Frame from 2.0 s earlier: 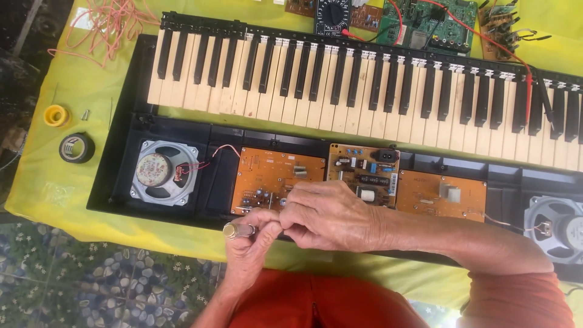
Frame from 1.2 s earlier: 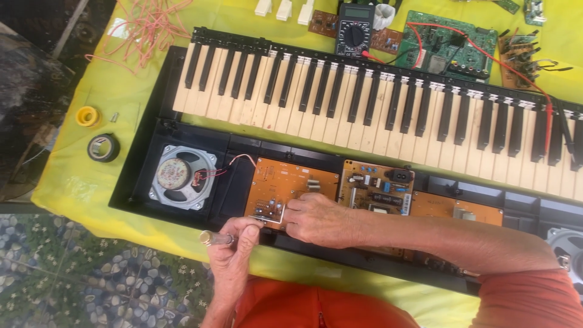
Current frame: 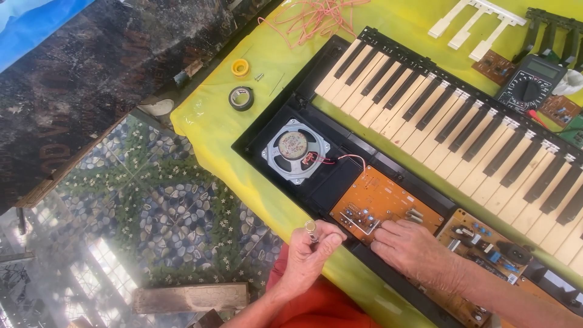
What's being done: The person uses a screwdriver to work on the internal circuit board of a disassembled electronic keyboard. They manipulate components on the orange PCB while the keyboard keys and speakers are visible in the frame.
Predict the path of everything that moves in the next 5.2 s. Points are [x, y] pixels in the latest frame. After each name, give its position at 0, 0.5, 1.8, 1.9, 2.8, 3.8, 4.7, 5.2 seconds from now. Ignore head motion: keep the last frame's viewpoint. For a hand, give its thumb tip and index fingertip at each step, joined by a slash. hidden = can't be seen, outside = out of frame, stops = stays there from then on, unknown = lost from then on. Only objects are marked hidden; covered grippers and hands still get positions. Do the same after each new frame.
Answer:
screwdriver with brass-colored end cap: [312, 232] [311, 234] [319, 240] [325, 243] [322, 234] [325, 238] [324, 239] [331, 247]
left hand: [338, 236]/[347, 237] [338, 236]/[347, 238] [345, 245]/[352, 249] [346, 247]/[346, 256] [342, 240]/[348, 257] [342, 244]/[351, 248] [341, 246]/[351, 251] [352, 251]/[336, 269]
right hand: [377, 246]/[380, 249] [375, 244]/[382, 250] [381, 241]/[396, 248] [381, 243]/[391, 248] [376, 241]/[394, 253] [371, 247]/[388, 255] [393, 255]/[385, 260] [398, 258]/[384, 256]

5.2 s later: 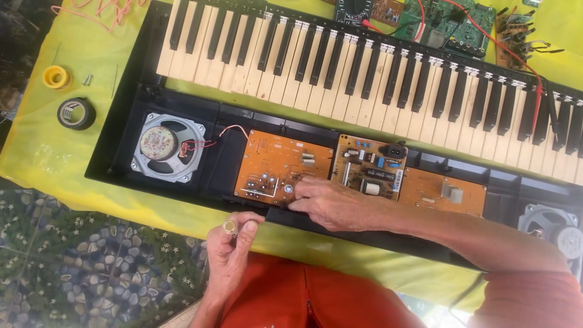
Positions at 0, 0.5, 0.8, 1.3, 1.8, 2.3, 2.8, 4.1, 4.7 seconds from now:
screwdriver with brass-colored end cap: [231, 231] [317, 226] [333, 203] [335, 219] [333, 220] [320, 218] [307, 220] hidden [288, 211]
left hand: [252, 224]/[247, 248] [315, 209]/[316, 205] [293, 205]/[291, 194] [283, 215]/[290, 204] [274, 217]/[288, 204] [309, 215]/[298, 203] [308, 215]/[295, 204] [295, 212]/[292, 204] [297, 214]/[295, 207]
right hand: [305, 204]/[294, 209] [312, 226]/[292, 216] [320, 210]/[321, 196] [325, 225]/[332, 213] [321, 225]/[327, 214] [303, 219]/[313, 202] [298, 215]/[298, 211] [291, 209]/[290, 217] [287, 208]/[287, 208]

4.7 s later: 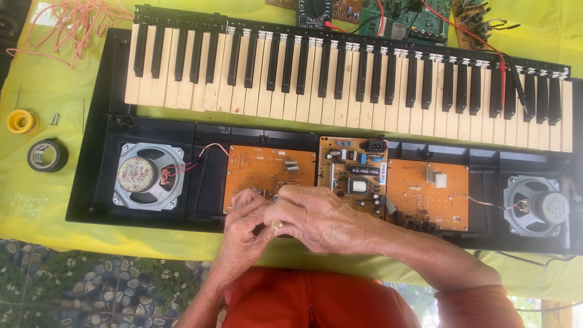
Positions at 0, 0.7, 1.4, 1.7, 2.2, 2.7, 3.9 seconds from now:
screwdriver with brass-colored end cap: [276, 224] [278, 216] [275, 227] [273, 221] [272, 230] [286, 237] [303, 242]
left hand: [287, 225]/[284, 217] [287, 224]/[285, 203] [285, 225]/[286, 214] [285, 228]/[281, 219] [278, 230]/[285, 222] [292, 226]/[295, 224] [301, 226]/[299, 218]
right hand: [275, 221]/[274, 222] [269, 219]/[274, 212] [271, 240]/[251, 232] [259, 232]/[274, 219] [273, 234]/[268, 228] [281, 245]/[265, 226] [293, 236]/[308, 239]

